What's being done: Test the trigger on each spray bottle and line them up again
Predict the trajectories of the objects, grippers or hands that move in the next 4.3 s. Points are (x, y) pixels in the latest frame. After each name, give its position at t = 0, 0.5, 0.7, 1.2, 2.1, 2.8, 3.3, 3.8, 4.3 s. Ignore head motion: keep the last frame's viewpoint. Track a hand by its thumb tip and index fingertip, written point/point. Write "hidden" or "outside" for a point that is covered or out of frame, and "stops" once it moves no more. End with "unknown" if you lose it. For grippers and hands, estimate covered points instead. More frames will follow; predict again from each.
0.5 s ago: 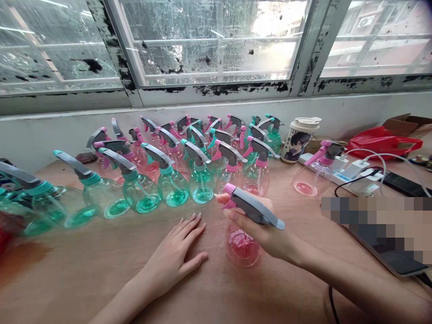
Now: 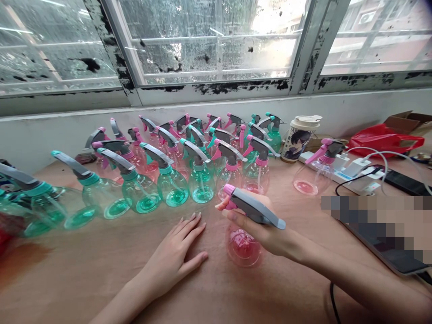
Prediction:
darker pink spray bottle: (245, 233) (246, 235) (247, 239) (243, 235) (294, 176) (283, 169) stops
pale pink spray bottle: (314, 171) (314, 171) (314, 171) (314, 171) (314, 171) (314, 171) (314, 171) (314, 185) (314, 207)
right hand: (227, 214)/(226, 215) (228, 215)/(238, 226) (225, 223)/(227, 219) (228, 249)/(225, 211) (293, 175)/(300, 164) (282, 167)/(289, 156) (328, 168)/(326, 174) unknown

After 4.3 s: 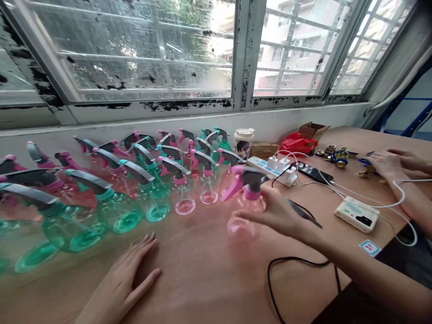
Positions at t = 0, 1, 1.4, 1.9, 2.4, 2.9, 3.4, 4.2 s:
pale pink spray bottle: (246, 209) (177, 263) (169, 262) stops
left hand: (155, 270)/(156, 243) (159, 280)/(160, 254) stops
right hand: (237, 210)/(246, 202) (166, 278)/(162, 215) (157, 253)/(128, 242) (132, 261)/(140, 254) (138, 258)/(125, 250) (137, 258)/(135, 258) (140, 259)/(130, 253) (136, 260)/(147, 259)

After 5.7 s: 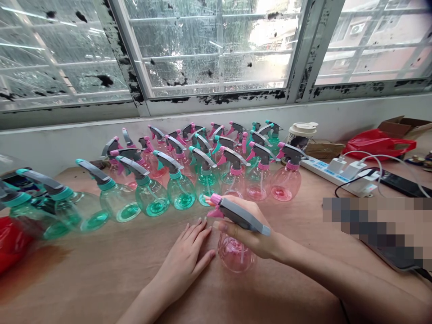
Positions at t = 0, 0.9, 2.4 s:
left hand: (213, 251)/(213, 231) (213, 252)/(213, 231) (206, 242)/(206, 223)
right hand: (217, 226)/(210, 214) (216, 225)/(222, 227) unknown

